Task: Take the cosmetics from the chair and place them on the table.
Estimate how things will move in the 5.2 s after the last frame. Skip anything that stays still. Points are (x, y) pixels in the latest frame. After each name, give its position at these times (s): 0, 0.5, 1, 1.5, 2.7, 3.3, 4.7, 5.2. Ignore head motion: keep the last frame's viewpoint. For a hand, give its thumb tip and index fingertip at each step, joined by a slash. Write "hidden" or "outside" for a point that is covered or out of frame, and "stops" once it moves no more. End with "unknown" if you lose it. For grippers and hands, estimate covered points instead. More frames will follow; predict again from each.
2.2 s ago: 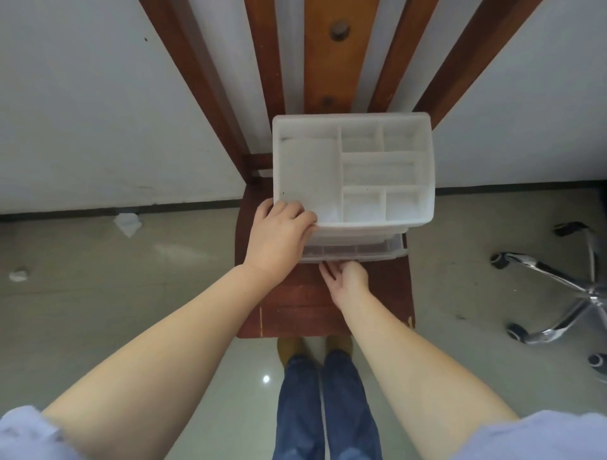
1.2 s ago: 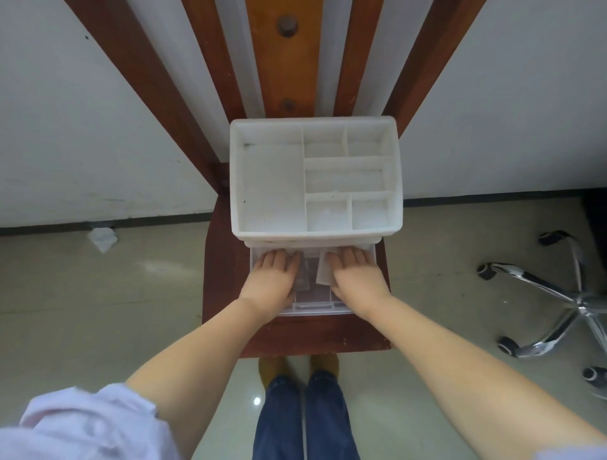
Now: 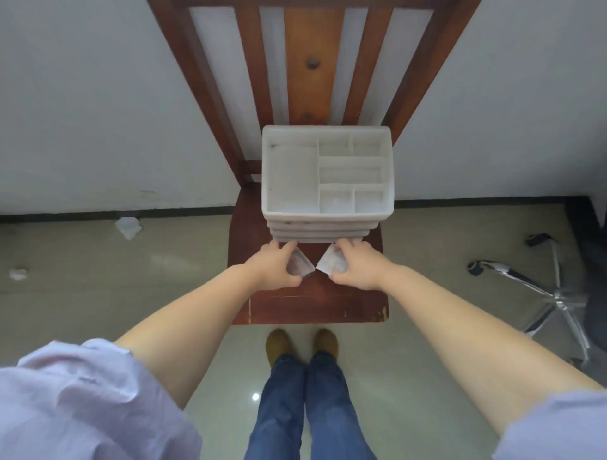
black nine-shade eyeshadow palette: (300, 264) (157, 361) outside hidden hidden hidden hidden hidden
white translucent eyeshadow palette: (332, 261) (218, 309) outside hidden hidden hidden hidden hidden
left hand: (302, 278)/(298, 238) (179, 376)/(138, 353) outside unknown
right hand: (331, 275)/(336, 248) (234, 326)/(211, 290) outside unknown

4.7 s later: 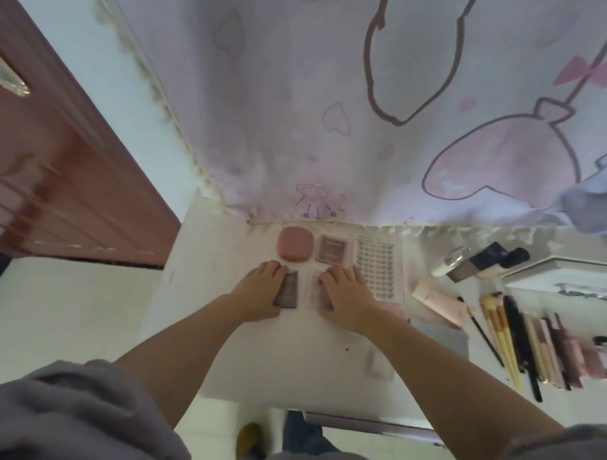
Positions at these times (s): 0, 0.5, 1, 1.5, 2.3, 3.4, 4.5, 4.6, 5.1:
left hand: (279, 305)/(287, 265) (294, 276)/(297, 248) outside outside unknown
right hand: (323, 305)/(320, 276) (344, 281)/(358, 261) outside unknown

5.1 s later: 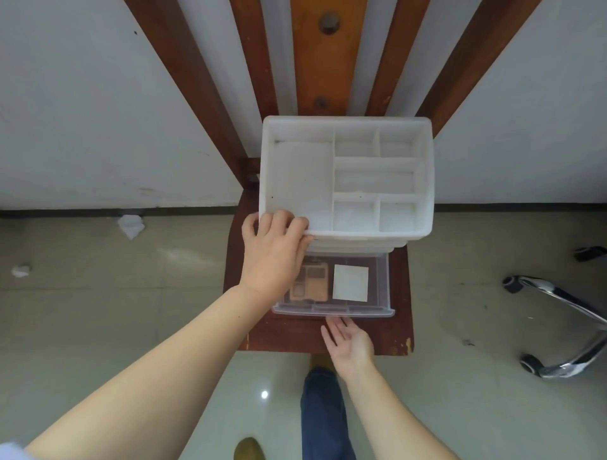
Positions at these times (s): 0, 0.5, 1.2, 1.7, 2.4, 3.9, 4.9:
clear plastic drawer: (334, 286) (332, 286) (332, 287) (334, 256) outside hidden hidden
peach four-pan contour palette: (310, 282) (320, 283) (308, 349) (315, 285) outside hidden hidden
silver square mirrored compact: (351, 283) (341, 282) (361, 351) (360, 286) outside hidden hidden
left hand: (304, 232)/(297, 225) (308, 294)/(315, 256) (316, 363)/(303, 312) (321, 298)/(311, 249) outside unknown
right hand: (340, 328)/(336, 315) (348, 296)/(339, 267) (355, 366)/(353, 318) (354, 296)/(342, 255) outside unknown

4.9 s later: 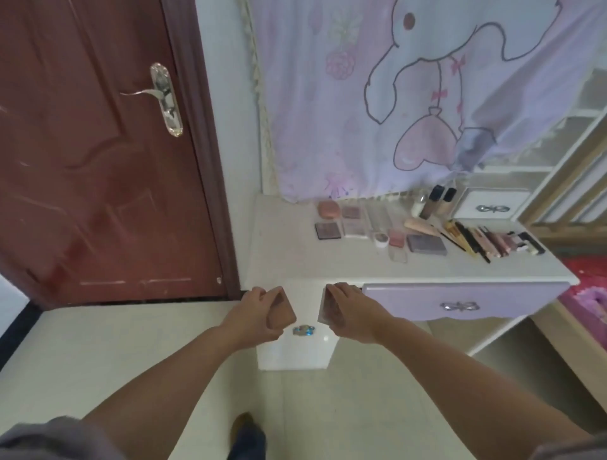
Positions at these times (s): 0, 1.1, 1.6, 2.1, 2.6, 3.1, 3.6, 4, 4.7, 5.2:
peach four-pan contour palette: (281, 310) (297, 249) (288, 216) (279, 206) (274, 210) (272, 203) stops
silver square mirrored compact: (328, 307) hidden (338, 258) (338, 258) (338, 258) (338, 258) (329, 254) (312, 220) (299, 207) (277, 231)
left hand: (283, 327)/(281, 283) (290, 241)/(281, 230) (277, 203)/(297, 208) (270, 189)/(289, 198) (258, 203)/(268, 202) (261, 207)/(261, 202) (319, 242)/(330, 243) (307, 204)/(320, 215) (294, 192)/(311, 203) (266, 223)/(275, 222)
right hand: (332, 325)/(328, 285) (305, 253)/(300, 236) (289, 225)/(286, 206) (294, 189)/(290, 189) (281, 194)/(280, 198) (296, 197)/(295, 197) (334, 256)/(333, 249) (306, 220)/(309, 208) (298, 180)/(297, 184) (286, 213)/(284, 217)

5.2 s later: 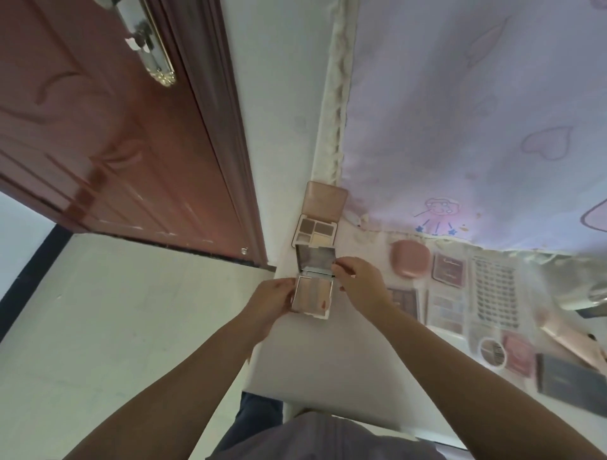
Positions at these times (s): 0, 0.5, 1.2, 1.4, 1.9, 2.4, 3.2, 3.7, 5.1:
black nine-shade eyeshadow palette: (403, 303) (403, 303) (381, 307) (370, 308) (305, 350) (284, 338) (284, 331) stops
silver square mirrored compact: (313, 289) (304, 279) stops
rounded pink powder compact: (411, 258) (411, 258) (411, 258) (411, 258) (411, 258) (411, 258) (403, 258) (398, 264) (360, 235)
left hand: (296, 284)/(311, 283) (282, 271)/(288, 272) (369, 292)/(390, 308) (354, 289)/(380, 301) (285, 338)/(299, 336) (264, 319)/(272, 320) (390, 252)/(399, 257) (378, 246)/(409, 257) (422, 298)/(430, 300)
right hand: (334, 265)/(328, 268) (336, 260)/(334, 256) (377, 331)/(382, 295) (368, 331)/(369, 296) (321, 306)/(315, 311) (299, 303)/(300, 298) (403, 272)/(403, 244) (398, 274)/(401, 251) (434, 325)/(431, 300)

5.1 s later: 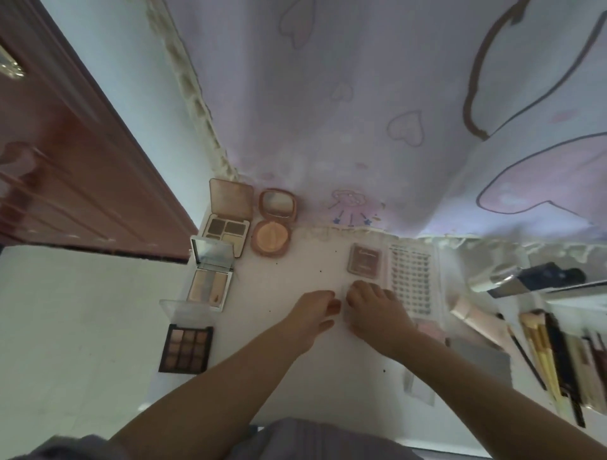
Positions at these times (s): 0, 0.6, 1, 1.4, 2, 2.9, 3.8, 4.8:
white translucent eyeshadow palette: (351, 308) (296, 295) (317, 253) (308, 243) stops
small reddish four-shade eyeshadow palette: (364, 261) (364, 261) (364, 261) (364, 261) (351, 268) (267, 298) (246, 312) (249, 310)
left hand: (333, 295)/(342, 295) (284, 270)/(314, 285) (299, 246)/(320, 254) (294, 242)/(297, 253) (337, 272)/(344, 274) (253, 285)/(286, 288) (241, 322)/(251, 323) (383, 333)/(393, 335)
right hand: (350, 320)/(349, 294) (300, 279)/(303, 268) (338, 228)/(334, 227) (321, 218)/(327, 227) (348, 281)/(351, 261) (251, 317)/(262, 294) (273, 274)/(271, 282) (389, 349)/(394, 331)

